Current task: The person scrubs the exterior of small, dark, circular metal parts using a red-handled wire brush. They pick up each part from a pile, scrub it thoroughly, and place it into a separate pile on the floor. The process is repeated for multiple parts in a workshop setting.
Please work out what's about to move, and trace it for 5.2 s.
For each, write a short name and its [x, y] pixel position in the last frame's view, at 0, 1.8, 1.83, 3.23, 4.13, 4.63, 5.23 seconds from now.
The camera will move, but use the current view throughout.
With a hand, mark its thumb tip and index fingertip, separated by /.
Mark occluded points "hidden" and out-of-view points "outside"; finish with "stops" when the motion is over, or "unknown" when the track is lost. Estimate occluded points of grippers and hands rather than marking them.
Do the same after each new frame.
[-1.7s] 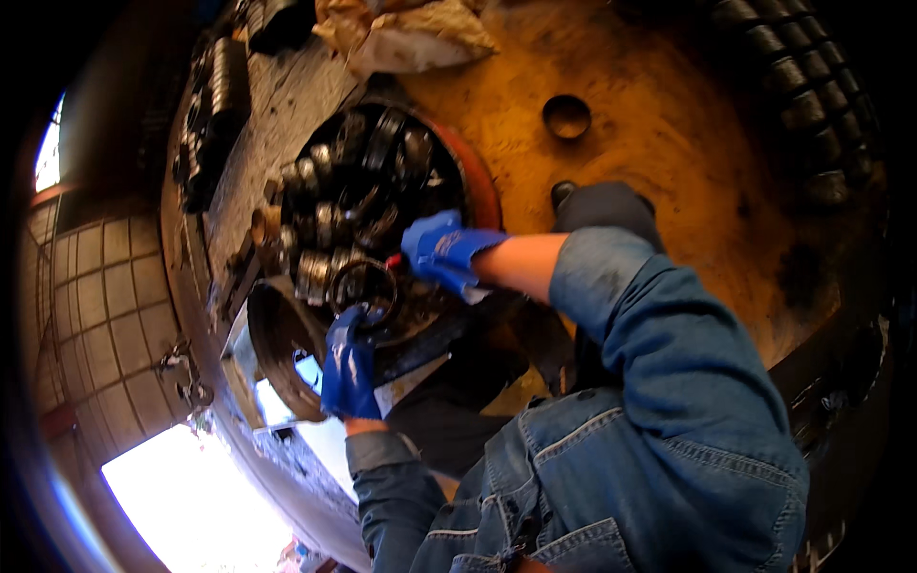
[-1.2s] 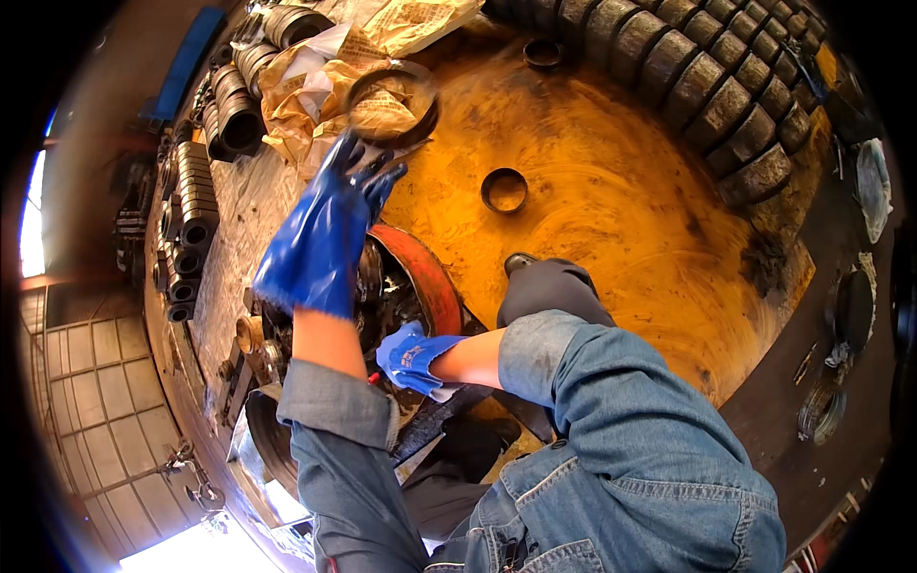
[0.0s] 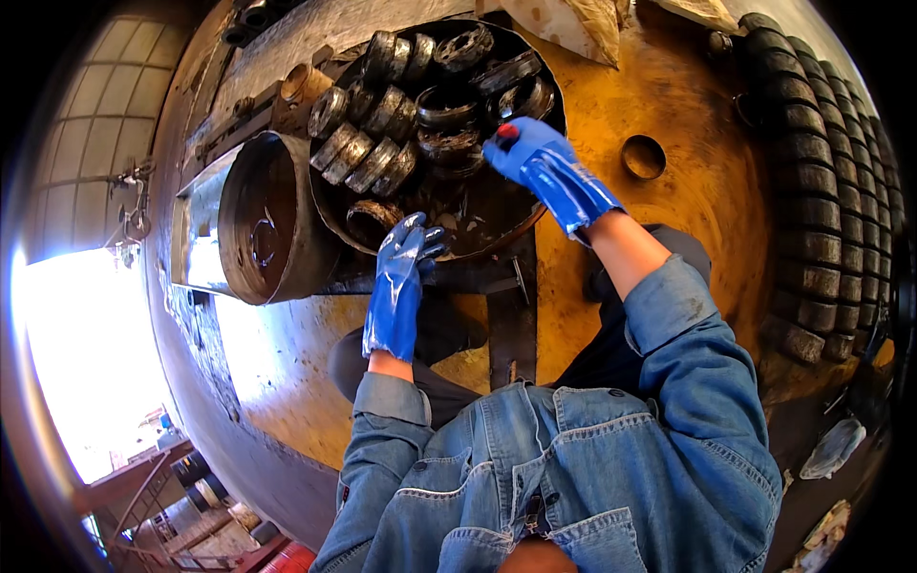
red-handled wire brush: [506, 136] [495, 138] [496, 137] [460, 225] [498, 163] [454, 213] [504, 175]
dark metal bearing ring: hidden hidden hidden [431, 210] [448, 212] [448, 222] [437, 205]
left hand: [418, 226]/[420, 216] [483, 235]/[494, 228] [482, 236]/[492, 230] [402, 210]/[399, 200] [404, 186]/[421, 188] [386, 189]/[414, 191] [380, 189]/[416, 188]
right hand: [486, 148]/[502, 144] [490, 148]/[503, 149] [489, 148]/[502, 149] [480, 229]/[482, 220] [480, 171]/[496, 168] [420, 224]/[426, 206] [481, 188]/[501, 185]

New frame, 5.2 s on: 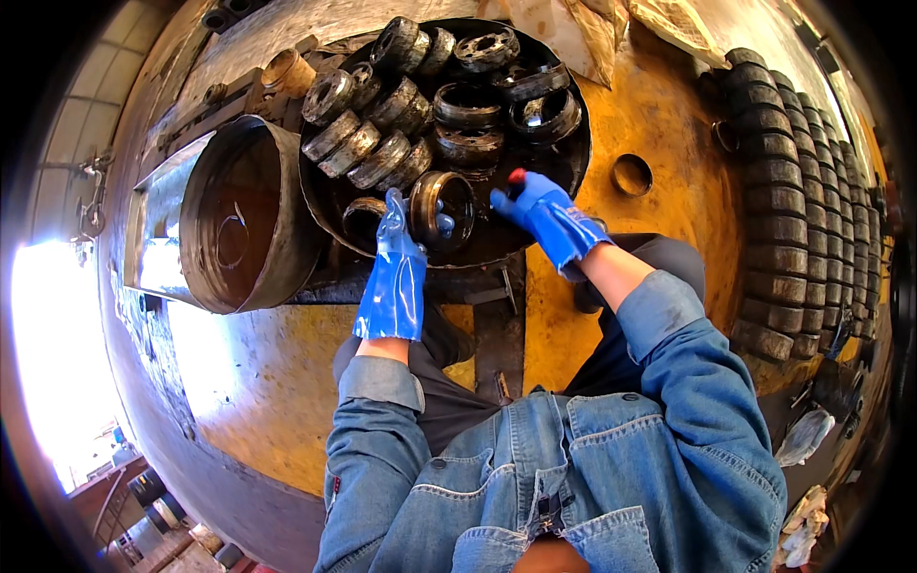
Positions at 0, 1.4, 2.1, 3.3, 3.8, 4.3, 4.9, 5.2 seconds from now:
red-handled wire brush: [516, 183] [529, 157] [517, 202] [491, 172] [540, 196] [525, 138] [502, 152] [514, 158]
dark metal bearing ring: [443, 209] [427, 212] [425, 193] [443, 187] [447, 195] [444, 207] [435, 212] [436, 211]
left hand: [383, 187]/[419, 190] [378, 190]/[396, 187] [368, 191]/[385, 181] [418, 183]/[433, 176] [398, 186]/[423, 175] [400, 185]/[419, 184] [394, 189]/[412, 190] [391, 190]/[409, 192]
right hand: [494, 195]/[509, 193] [494, 166]/[497, 175] [518, 184]/[508, 185] [471, 164]/[479, 167] [522, 200]/[527, 210] [495, 148]/[507, 156] [481, 156]/[493, 166] [494, 170]/[494, 169]

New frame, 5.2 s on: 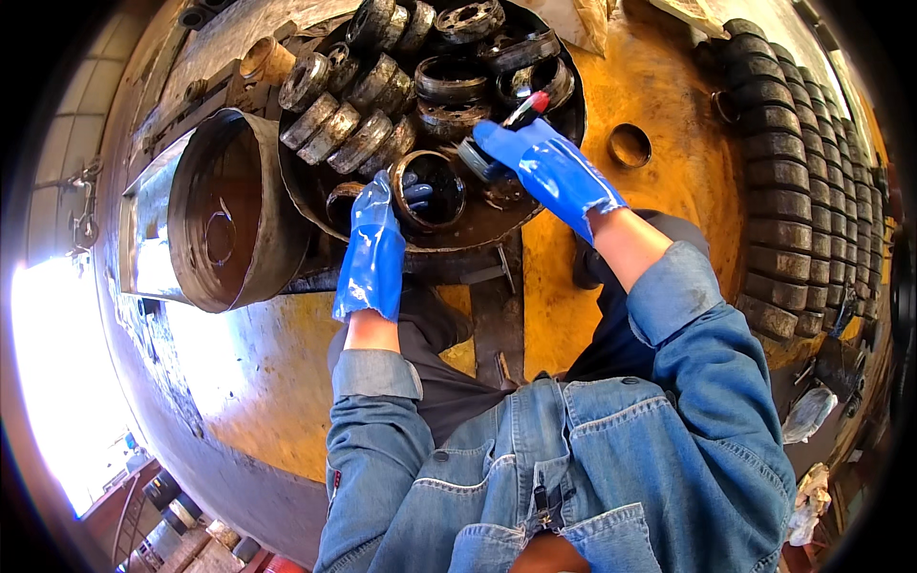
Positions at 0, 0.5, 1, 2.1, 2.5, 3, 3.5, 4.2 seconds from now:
red-handled wire brush: [506, 132] [485, 162] [483, 154] [491, 136] [467, 156] [488, 152] [496, 182] [472, 182]
dark metal bearing ring: [427, 191] [429, 188] [433, 188] [411, 169] [414, 197] [424, 183] [429, 188] [430, 180]
left hand: [379, 172]/[398, 172] [386, 168]/[401, 169] [389, 163]/[405, 164] [391, 168]/[381, 142] [414, 181]/[386, 183] [423, 162]/[401, 161] [424, 158]/[407, 158] [430, 153]/[406, 148]
right hand: [485, 146]/[486, 145] [453, 179]/[472, 180] [458, 168]/[474, 167] [470, 162]/[478, 167] [461, 179]/[472, 177] [450, 168]/[457, 180] [488, 184]/[504, 186] [454, 194]/[461, 192]

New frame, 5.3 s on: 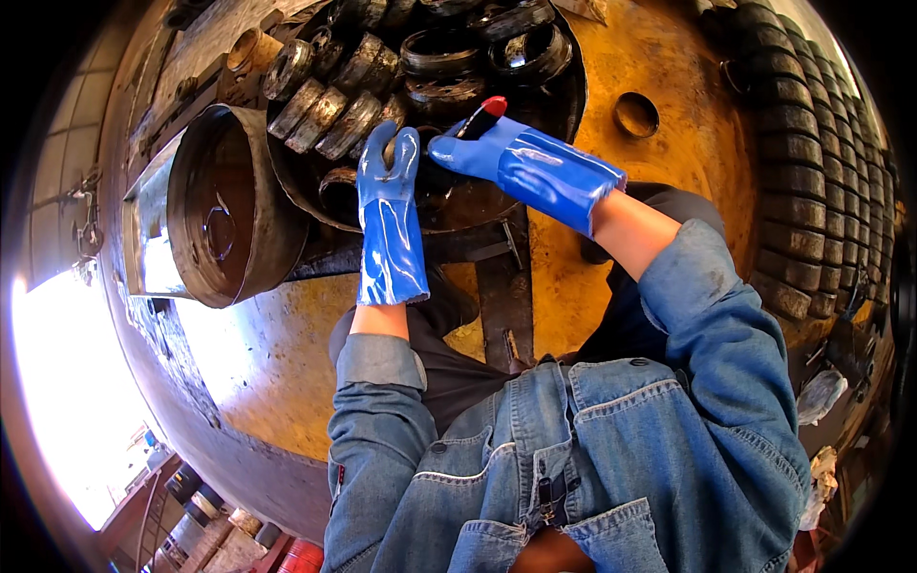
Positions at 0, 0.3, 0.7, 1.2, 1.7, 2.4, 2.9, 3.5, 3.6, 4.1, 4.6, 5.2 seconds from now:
red-handled wire brush: [479, 123] [451, 168] [443, 150] [416, 167] [460, 131] [473, 125] [454, 131] [451, 165] [442, 152] [469, 134] [461, 144] [466, 128]
dark metal bearing ring: [418, 162] [422, 157] [419, 159] [398, 151] [406, 167] [410, 182] [410, 184] [421, 181] [411, 180] [418, 183] [418, 186] [422, 179]
left hand: [414, 131]/[390, 126] [424, 124]/[394, 120] [428, 112]/[411, 120] [402, 167]/[361, 144] [400, 164]/[370, 158] [411, 153]/[388, 157] [412, 149]/[384, 154] [437, 160]/[403, 151] [430, 186]/[389, 169] [422, 181]/[410, 174] [416, 176]/[396, 178] [432, 199]/[382, 184]
right hand: [437, 152]/[443, 154] [448, 168]/[453, 153] [435, 179]/[449, 169] [431, 174]/[436, 156] [440, 160]/[458, 172] [447, 160]/[456, 164] [431, 161]/[438, 167] [448, 190]/[455, 183] [448, 182]/[458, 174] [455, 175]/[472, 186] [447, 183]/[455, 180] [460, 157]/[473, 156]

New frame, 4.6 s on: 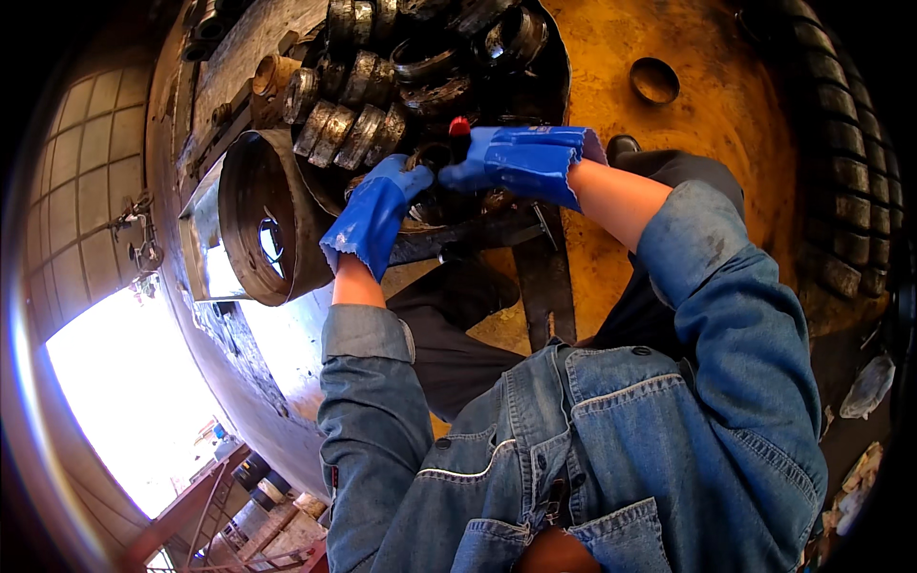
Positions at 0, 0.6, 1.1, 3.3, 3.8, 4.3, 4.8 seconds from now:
red-handled wire brush: [458, 139] [463, 122] [445, 153] [484, 94] [447, 123] [459, 129] [481, 129]
dark metal bearing ring: [434, 180] [435, 174] [432, 178] [396, 154] [415, 172] [445, 176] [427, 174]
left hand: [429, 172]/[415, 175] [445, 191]/[401, 183] [433, 177]/[420, 171] [412, 173]/[406, 164] [437, 185]/[410, 170] [466, 199]/[422, 179] [451, 190]/[422, 173]
right hand: [447, 178]/[460, 172] [458, 151]/[476, 147] [455, 170]/[460, 155] [462, 117]/[482, 130] [459, 145]/[470, 143] [482, 143]/[488, 134] [489, 139]/[501, 132]

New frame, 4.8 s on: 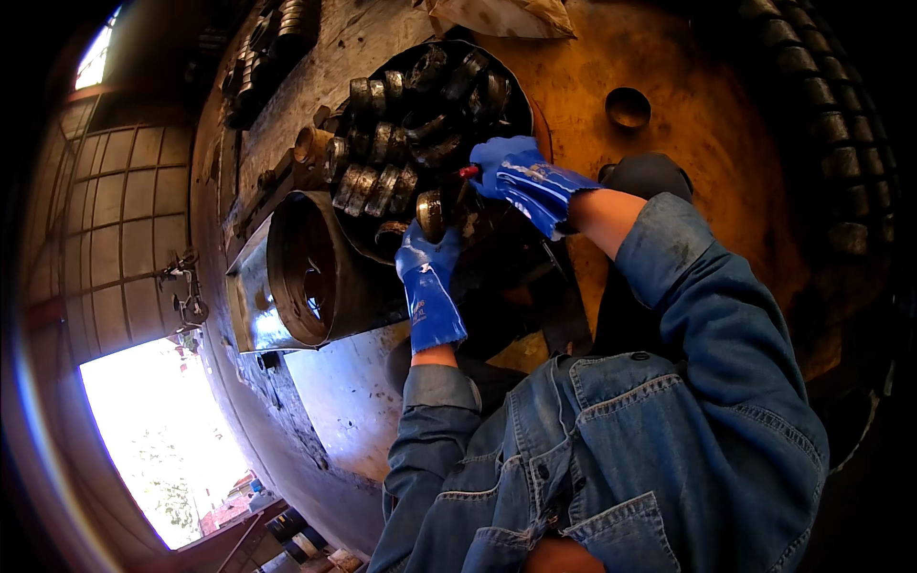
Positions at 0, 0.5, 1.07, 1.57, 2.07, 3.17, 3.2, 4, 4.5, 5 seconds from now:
red-handled wire brush: [468, 172] [453, 177] [450, 181] [451, 183] [452, 185] [449, 188] [449, 188] [448, 189] [445, 202] [452, 199]
dark metal bearing ring: [434, 215] [421, 220] [427, 220] [429, 220] [427, 219] [428, 218] [428, 218] [430, 217] [486, 73] [719, 29]
left hand: [454, 225]/[431, 215] [443, 231]/[426, 227] [449, 234]/[428, 226] [450, 235]/[428, 227] [450, 234]/[429, 225] [449, 233]/[427, 227] [448, 234]/[427, 227] [450, 232]/[422, 223] [487, 109]/[463, 92] outside
right hand: [474, 179]/[485, 173] [470, 183]/[473, 176] [466, 188]/[469, 179] [466, 189]/[468, 182] [467, 192]/[470, 185] [465, 195]/[467, 187] [465, 195]/[466, 187] [464, 195]/[463, 188] [483, 214]/[475, 203] [483, 205]/[473, 200]

